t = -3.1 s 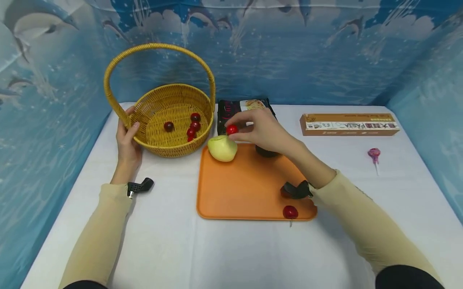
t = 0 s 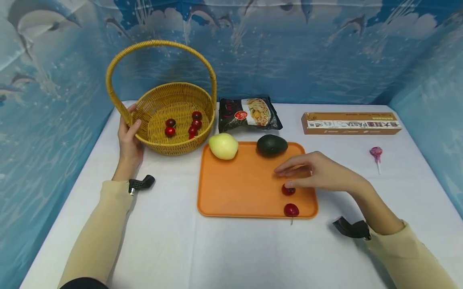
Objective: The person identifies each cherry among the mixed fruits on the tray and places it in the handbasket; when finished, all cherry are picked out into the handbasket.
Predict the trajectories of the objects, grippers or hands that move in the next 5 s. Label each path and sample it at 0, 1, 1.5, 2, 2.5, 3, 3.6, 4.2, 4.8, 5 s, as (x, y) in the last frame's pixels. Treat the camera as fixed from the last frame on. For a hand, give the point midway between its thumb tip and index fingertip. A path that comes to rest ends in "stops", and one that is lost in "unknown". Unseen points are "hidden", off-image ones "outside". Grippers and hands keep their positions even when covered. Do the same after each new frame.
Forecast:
red cherry: (288, 189) (284, 187) (275, 178) (246, 153) (212, 128) (196, 123) (181, 136) stops
right hand: (289, 180) (288, 189) (280, 180) (251, 156) (216, 129) (198, 123) (199, 119) (226, 138) (255, 165) (262, 171)

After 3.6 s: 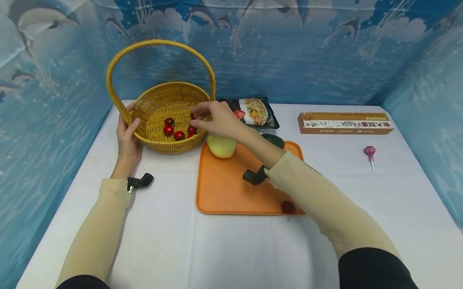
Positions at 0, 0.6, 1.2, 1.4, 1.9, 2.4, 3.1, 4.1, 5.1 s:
red cherry with stem: (288, 207) (288, 207) (288, 207) (288, 207) (288, 207) (288, 207) (274, 200) (261, 186) (205, 121)
right hand: (198, 118) (225, 137) (253, 163) (260, 169) (278, 192) (290, 197) (282, 196) (267, 187) (210, 121)

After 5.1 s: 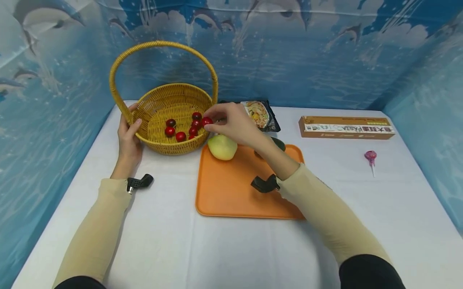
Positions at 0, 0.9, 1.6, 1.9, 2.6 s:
red cherry with stem: (206, 123) (182, 126) stops
right hand: (212, 122) (201, 119) (232, 132) (259, 133) (318, 139)

